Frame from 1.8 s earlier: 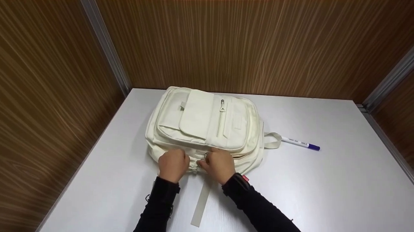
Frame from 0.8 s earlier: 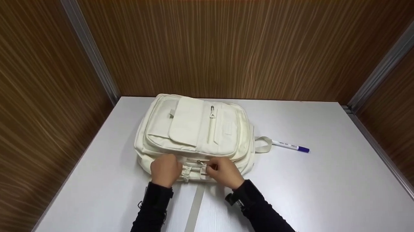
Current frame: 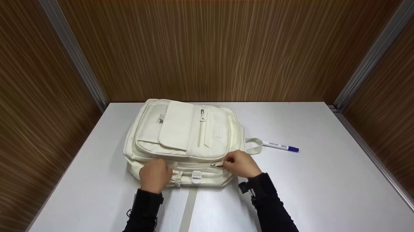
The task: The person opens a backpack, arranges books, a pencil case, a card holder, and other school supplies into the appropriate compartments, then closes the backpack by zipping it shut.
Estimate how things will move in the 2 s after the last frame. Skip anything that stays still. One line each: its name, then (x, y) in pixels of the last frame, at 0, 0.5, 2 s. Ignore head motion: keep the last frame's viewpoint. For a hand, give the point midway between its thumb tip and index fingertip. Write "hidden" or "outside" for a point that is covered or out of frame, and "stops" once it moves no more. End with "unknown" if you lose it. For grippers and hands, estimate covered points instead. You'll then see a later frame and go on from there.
left hand: (168, 171) (189, 161) (206, 161)

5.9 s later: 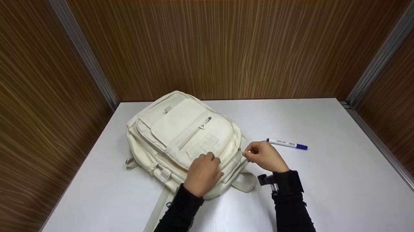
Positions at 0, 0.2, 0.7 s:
left hand: (222, 168) (229, 161) (230, 156)

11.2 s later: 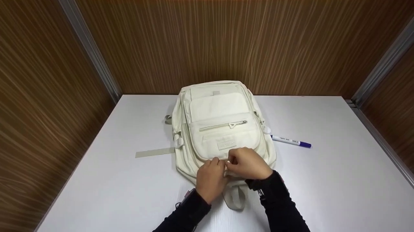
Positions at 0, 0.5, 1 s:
left hand: (229, 169) (192, 153) (184, 163)
right hand: (234, 164) (246, 158) (248, 155)

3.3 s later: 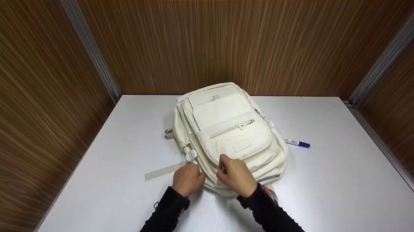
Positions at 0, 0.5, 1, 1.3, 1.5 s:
right hand: (225, 169) (210, 165) (198, 153) (195, 144) (192, 134)

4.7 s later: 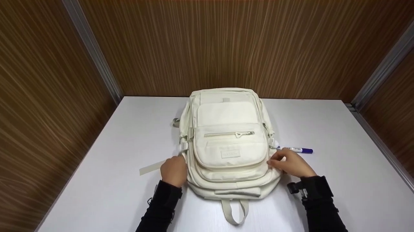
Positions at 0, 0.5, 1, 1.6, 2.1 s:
left hand: (187, 161) (213, 158) (217, 165) stops
right hand: (274, 160) (300, 148) (303, 158) (304, 160) (304, 151)

